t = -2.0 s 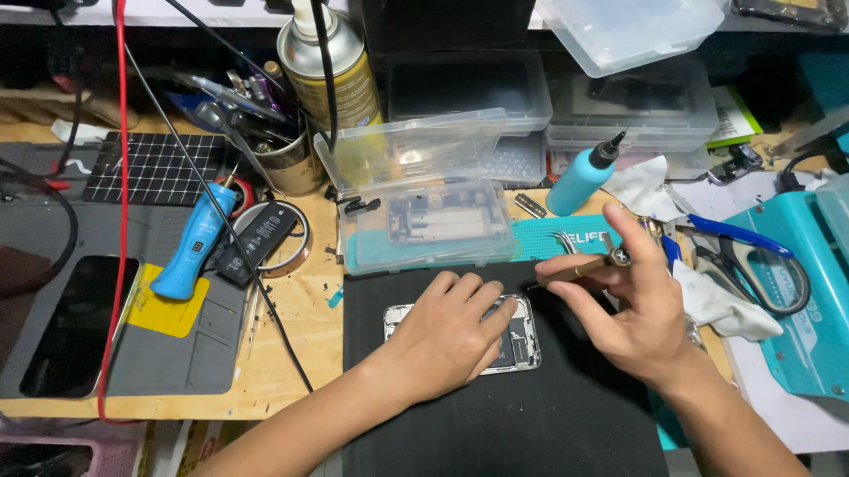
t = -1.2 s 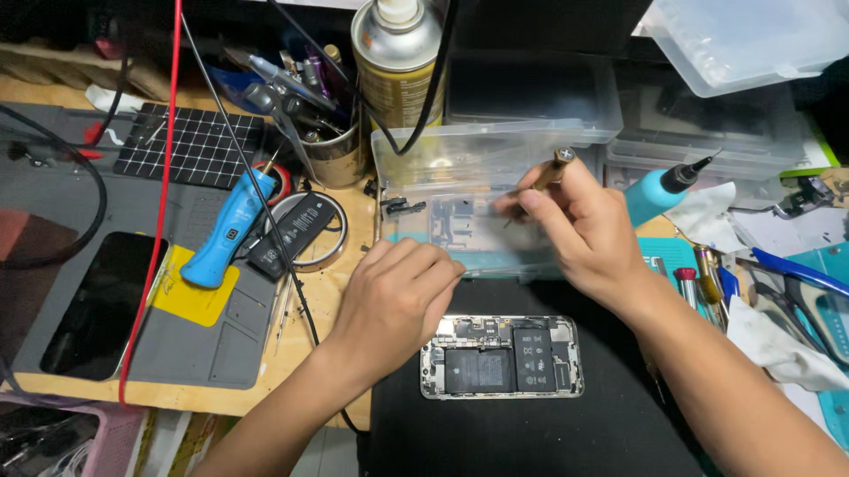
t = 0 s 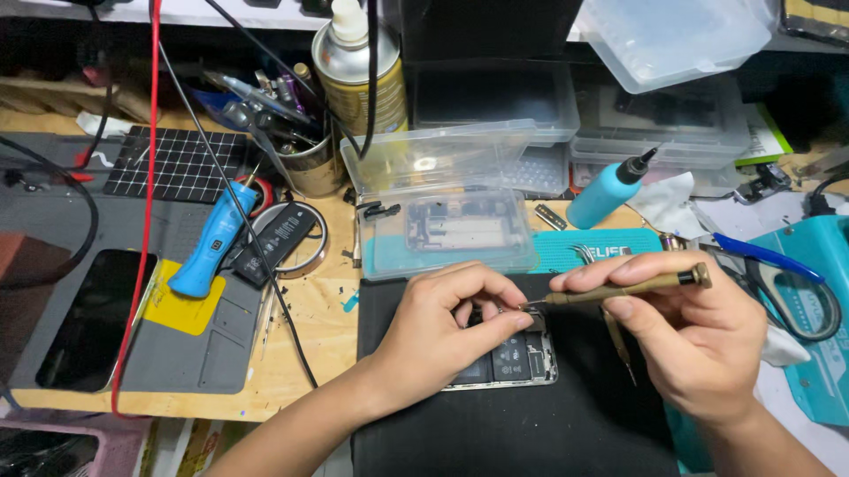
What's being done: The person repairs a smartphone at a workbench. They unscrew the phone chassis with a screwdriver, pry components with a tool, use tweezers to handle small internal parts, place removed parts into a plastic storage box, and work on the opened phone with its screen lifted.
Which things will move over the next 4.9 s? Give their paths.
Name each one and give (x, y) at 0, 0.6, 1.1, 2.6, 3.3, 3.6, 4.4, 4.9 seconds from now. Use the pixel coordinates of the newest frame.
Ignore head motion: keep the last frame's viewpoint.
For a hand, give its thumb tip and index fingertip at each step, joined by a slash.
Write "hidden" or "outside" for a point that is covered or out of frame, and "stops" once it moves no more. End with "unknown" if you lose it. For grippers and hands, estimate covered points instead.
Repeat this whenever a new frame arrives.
brass precision screwdriver: (621, 289) (617, 306) (612, 323) (578, 298) (574, 304) (573, 304) (559, 300) (564, 297)
left hand: (524, 322)/(518, 308) (518, 319)/(515, 313) (532, 328)/(525, 320) (503, 345)/(522, 316) (506, 346)/(529, 316) stops
right hand: (617, 302)/(623, 277) (610, 319)/(613, 296) (592, 338)/(607, 306) (577, 310)/(606, 260) (572, 316)/(587, 267) (568, 315)/(582, 266) (555, 310)/(558, 263) (558, 309)/(567, 262)

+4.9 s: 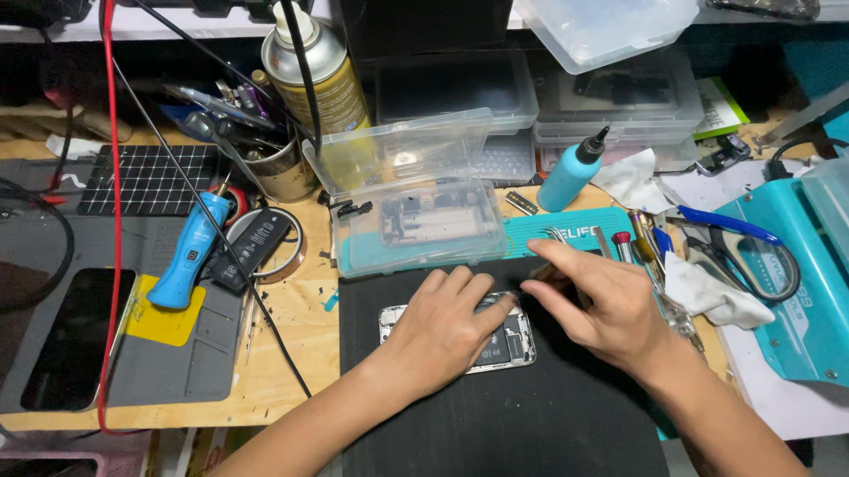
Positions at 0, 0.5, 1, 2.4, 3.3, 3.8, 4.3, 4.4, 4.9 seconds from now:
brass precision screwdriver: (537, 277) (540, 279) (541, 279) (530, 280) (532, 226) (420, 182) (550, 217) (548, 236) hidden
small black phone component with flex cable: (353, 209) (353, 209) (353, 209) (353, 209) (353, 209) (353, 209) (383, 219) (390, 221) (434, 235)
left hand: (491, 327)/(510, 299) (492, 329)/(511, 299) (492, 329)/(512, 298) (491, 328)/(508, 299) (398, 274)/(393, 248) (360, 273)/(351, 251) (351, 212)/(360, 209) (355, 206)/(363, 200) (442, 245)/(444, 224)
right hand: (533, 288)/(536, 242) (537, 293)/(540, 247) (544, 289)/(539, 243) (533, 291)/(524, 250) (518, 238)/(512, 214) (406, 194)/(405, 177) (541, 234)/(544, 186) (541, 254)/(547, 209) (505, 261)/(507, 227)

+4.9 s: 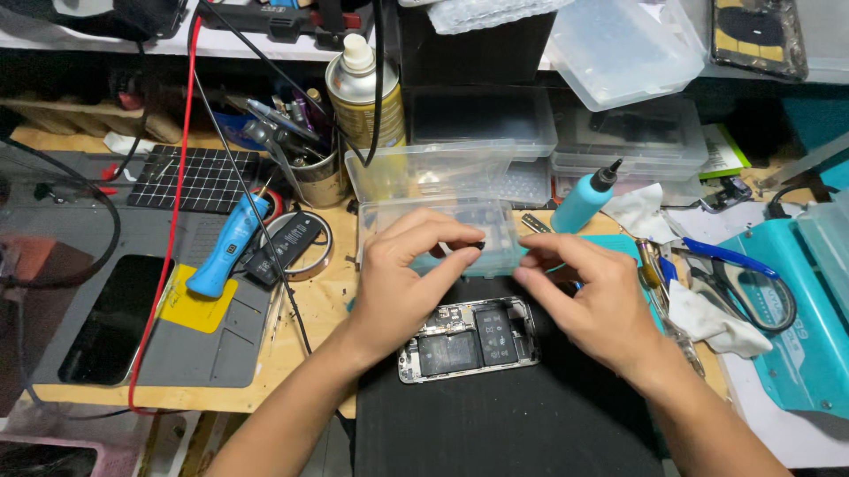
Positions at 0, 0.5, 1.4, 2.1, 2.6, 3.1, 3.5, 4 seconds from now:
small black phone component with flex cable: (462, 246) (479, 279) (481, 284) (492, 288) (493, 283) (488, 280) (483, 285) (495, 284)
left hand: (470, 254)/(474, 235) (470, 289)/(474, 263) (468, 290)/(472, 266) (475, 296)/(473, 273) (476, 292)/(465, 279) (467, 279)/(459, 275) (466, 279)/(458, 274) (485, 303)/(488, 272)
right hand: (524, 276)/(527, 245) (499, 296)/(491, 287) (510, 291)/(495, 280) (518, 288)/(504, 288) (524, 275)/(502, 275) (505, 305)/(510, 251) (488, 315)/(492, 276) (510, 290)/(507, 271)

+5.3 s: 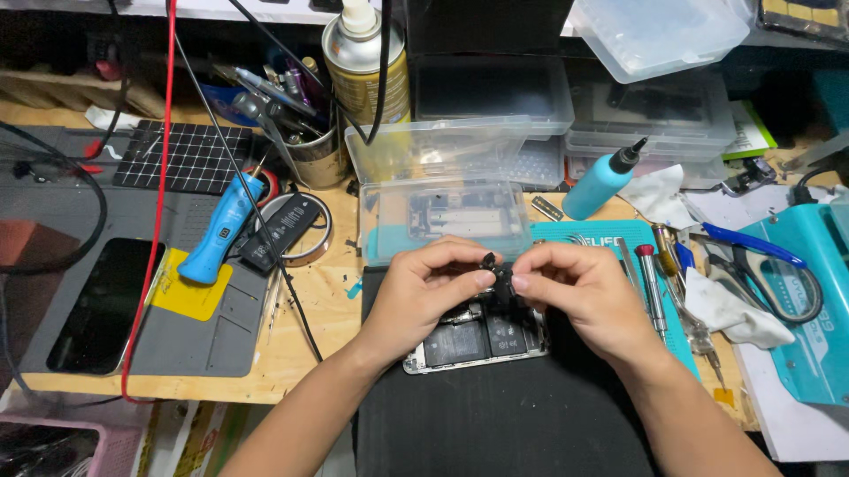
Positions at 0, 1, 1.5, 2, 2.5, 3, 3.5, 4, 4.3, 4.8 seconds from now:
small black phone component with flex cable: (499, 274) (483, 278) (484, 277) (481, 274) (482, 279) (473, 276) (466, 274) (441, 312) (419, 326) (419, 329)
left hand: (484, 281)/(493, 262) (472, 286)/(475, 262) (474, 287)/(473, 264) (477, 284)/(481, 255) (469, 295)/(471, 277) (457, 281)/(461, 262) (441, 265)/(451, 258) (430, 338)/(430, 323) (408, 365)/(416, 346) (419, 365)/(412, 346)
right hand: (519, 281)/(513, 279) (504, 289)/(498, 280) (503, 284)/(491, 278) (497, 284)/(490, 265) (512, 267)/(495, 268) (503, 289)/(498, 269) (507, 284)/(497, 273) (464, 323)/(460, 313) (444, 324)/(440, 312) (440, 322)/(430, 311)

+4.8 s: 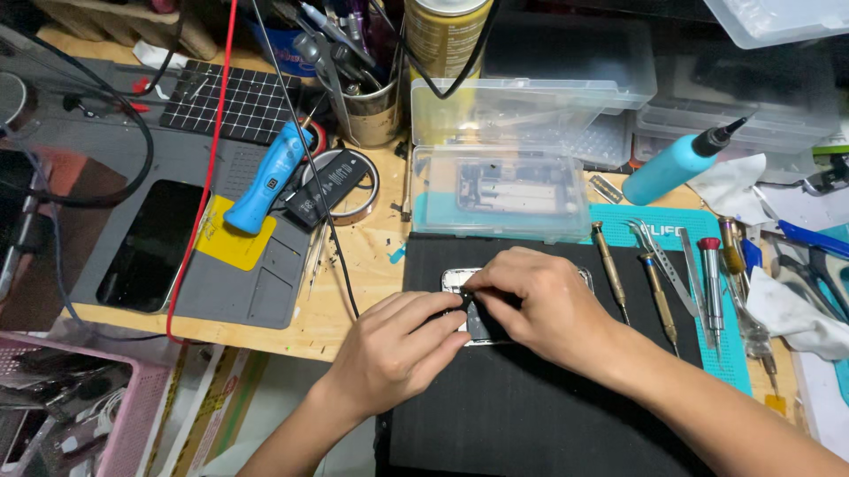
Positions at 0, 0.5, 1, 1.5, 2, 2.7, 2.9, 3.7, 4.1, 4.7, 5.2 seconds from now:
left hand: (462, 339)/(457, 319) (466, 322)/(458, 296) (467, 318)/(458, 297) (466, 317)/(457, 296) (460, 329)/(453, 294) (454, 340)/(452, 301) (453, 342)/(450, 303) (449, 329)/(446, 316) (449, 328)/(446, 316) (461, 340)/(458, 328) (460, 348)/(458, 329)
right hand: (484, 297)/(475, 285) (488, 305)/(477, 292) (507, 312)/(480, 288) (500, 317)/(475, 290) (505, 329)/(486, 303) (475, 310)/(477, 296) (475, 305)/(479, 300) (485, 293)/(477, 278) (496, 329)/(482, 315) (501, 319)/(487, 301) (493, 332)/(473, 313)

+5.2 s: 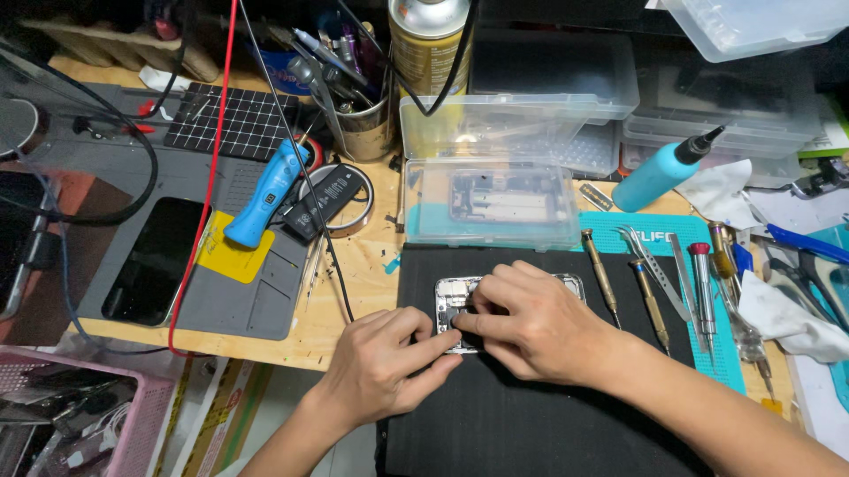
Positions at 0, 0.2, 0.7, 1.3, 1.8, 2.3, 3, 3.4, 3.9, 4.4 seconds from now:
opened smartphone chassis: (508, 314) (508, 313) (508, 314) (507, 314) (517, 309) (529, 320) (579, 234) (567, 239) (565, 243) (574, 219)
left hand: (451, 358)/(448, 340) (449, 359)/(446, 343) (451, 362)/(447, 337) (464, 361)/(456, 315) (510, 356)/(533, 263) (522, 359)/(558, 258) (478, 196)/(534, 187) (545, 250)/(558, 214) (554, 267)/(568, 211) (551, 266)/(561, 240)
right hand: (484, 342)/(463, 323) (483, 344)/(460, 325) (483, 341)/(457, 315) (531, 293)/(510, 264) (574, 340)/(568, 256) (553, 362)/(551, 270) (597, 288)/(646, 172) (630, 223)/(618, 195) (598, 240)/(593, 243) (594, 257)/(583, 236)

